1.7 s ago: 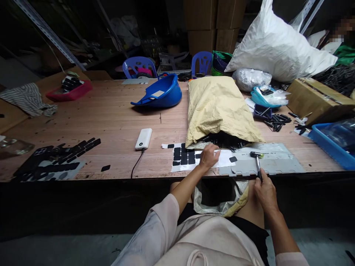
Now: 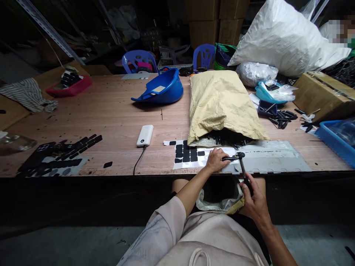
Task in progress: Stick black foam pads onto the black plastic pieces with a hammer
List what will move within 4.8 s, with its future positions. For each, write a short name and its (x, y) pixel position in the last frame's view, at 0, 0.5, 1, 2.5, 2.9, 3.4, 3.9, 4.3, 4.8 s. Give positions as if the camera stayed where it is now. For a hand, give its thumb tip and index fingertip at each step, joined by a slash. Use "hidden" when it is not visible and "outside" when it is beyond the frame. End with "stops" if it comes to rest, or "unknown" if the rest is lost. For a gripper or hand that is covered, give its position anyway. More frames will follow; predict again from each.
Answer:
small hammer with black handle: (243, 171) (234, 170) (261, 163) (259, 162) (259, 162) (259, 162) (260, 164) (244, 170) (235, 171)
left hand: (229, 161)/(230, 159) (229, 161)/(229, 158) (229, 158)/(229, 157) (213, 139)/(212, 138) (209, 136)/(207, 138) (225, 160)/(225, 158) (228, 161)/(228, 158) stops
right hand: (242, 183)/(243, 171) (238, 184)/(237, 172) (260, 177)/(263, 167) (259, 176)/(261, 166) (259, 176)/(260, 166) (259, 176)/(260, 166) (256, 178)/(259, 167) (245, 185)/(244, 171) (239, 184)/(237, 172)

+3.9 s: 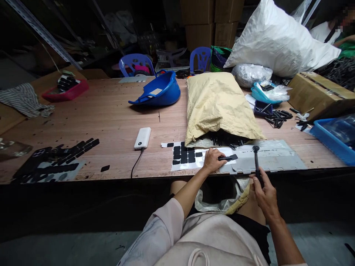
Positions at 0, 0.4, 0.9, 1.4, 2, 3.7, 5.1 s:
small hammer with black handle: (257, 163) (241, 170) (232, 171) (260, 162) (258, 160) (256, 167) (253, 163)
left hand: (225, 161)/(225, 158) (226, 161)/(226, 159) (226, 161)/(226, 158) (226, 161)/(226, 158) (227, 186)/(229, 182) (225, 164)/(225, 161) (225, 162)/(225, 160)
right hand: (253, 177)/(256, 166) (242, 184)/(242, 171) (237, 184)/(235, 172) (259, 177)/(261, 167) (257, 175)/(259, 166) (252, 182)/(252, 170) (253, 177)/(255, 167)

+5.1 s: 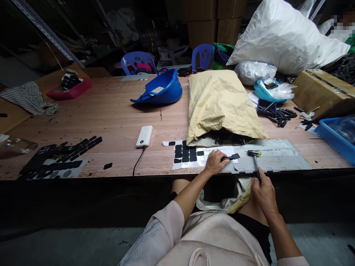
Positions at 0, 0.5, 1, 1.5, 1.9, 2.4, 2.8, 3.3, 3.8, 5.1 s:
small hammer with black handle: (256, 163) (255, 163) (254, 163) (253, 163) (254, 163) (258, 167) (245, 169) (236, 171) (255, 163) (253, 162)
left hand: (227, 161)/(227, 159) (227, 160)/(228, 163) (232, 181)/(230, 173) (219, 136)/(214, 137) (226, 161)/(223, 158) (227, 162)/(226, 159) (228, 162)/(227, 160) (228, 162)/(227, 159) (227, 157)/(227, 159) (231, 167)/(229, 164)
right hand: (255, 177)/(257, 167) (255, 177)/(256, 167) (255, 177)/(256, 167) (255, 177)/(255, 166) (255, 177)/(256, 166) (253, 179)/(255, 169) (247, 183)/(245, 170) (241, 183)/(238, 171) (258, 178)/(258, 167) (255, 177)/(256, 166)

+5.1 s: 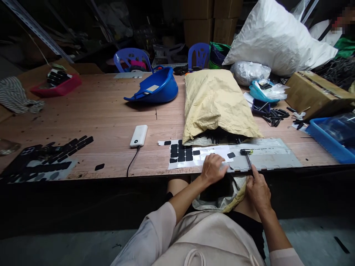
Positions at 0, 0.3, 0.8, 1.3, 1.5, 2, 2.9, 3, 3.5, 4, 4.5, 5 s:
small hammer with black handle: (248, 161) (249, 161) (248, 162) (239, 171) (237, 169) (232, 170) (251, 157) (251, 157) (250, 157) (249, 158) (250, 159) (245, 166)
left hand: (227, 166)/(225, 163) (219, 141)/(216, 141) (224, 164)/(223, 161) (224, 162)/(224, 160) (224, 162)/(224, 159) (225, 162)/(225, 159) (224, 160)/(224, 163) (227, 168)/(225, 168) (229, 160)/(227, 156) (224, 141)/(222, 142) (224, 161)/(224, 158) (224, 161)/(223, 157)
right hand: (250, 176)/(251, 165) (251, 176)/(251, 166) (250, 175)/(251, 165) (241, 183)/(240, 171) (240, 184)/(238, 171) (236, 183)/(234, 171) (252, 170)/(254, 161) (251, 170)/(253, 161) (251, 171)/(252, 161) (250, 171)/(251, 161) (249, 171)/(252, 160) (246, 179)/(247, 168)

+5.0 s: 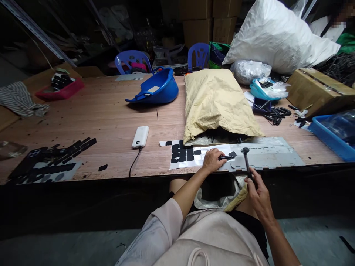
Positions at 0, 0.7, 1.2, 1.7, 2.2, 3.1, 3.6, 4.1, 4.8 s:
small hammer with black handle: (247, 165) (236, 167) (254, 161) (252, 158) (251, 157) (251, 159) (251, 158) (246, 168) (237, 168)
black plastic piece: hidden hidden hidden hidden hidden (211, 139) (227, 158) stops
left hand: (226, 160)/(225, 156) (226, 160)/(226, 156) (225, 159)/(225, 157) (225, 157)/(225, 157) (224, 194)/(224, 189) (212, 140)/(209, 143) (225, 159)/(224, 158) stops
right hand: (248, 178)/(249, 167) (238, 181)/(236, 169) (255, 175)/(256, 164) (253, 172)/(254, 162) (253, 172)/(254, 161) (252, 172)/(252, 161) (252, 172)/(253, 161) (245, 180)/(246, 169) (238, 179)/(237, 167)

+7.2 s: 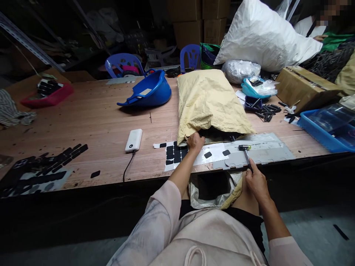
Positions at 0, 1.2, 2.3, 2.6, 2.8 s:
small hammer with black handle: (247, 157) (249, 158) (228, 168) (244, 160) (249, 158)
left hand: (202, 138)/(200, 139) (218, 159)/(218, 156) (220, 159)/(221, 156) (221, 158)/(220, 156) (220, 156)/(220, 156)
right hand: (248, 169)/(249, 159) (247, 169)/(249, 159) (232, 180)/(230, 167) (245, 173)/(245, 161) (251, 171)/(252, 161)

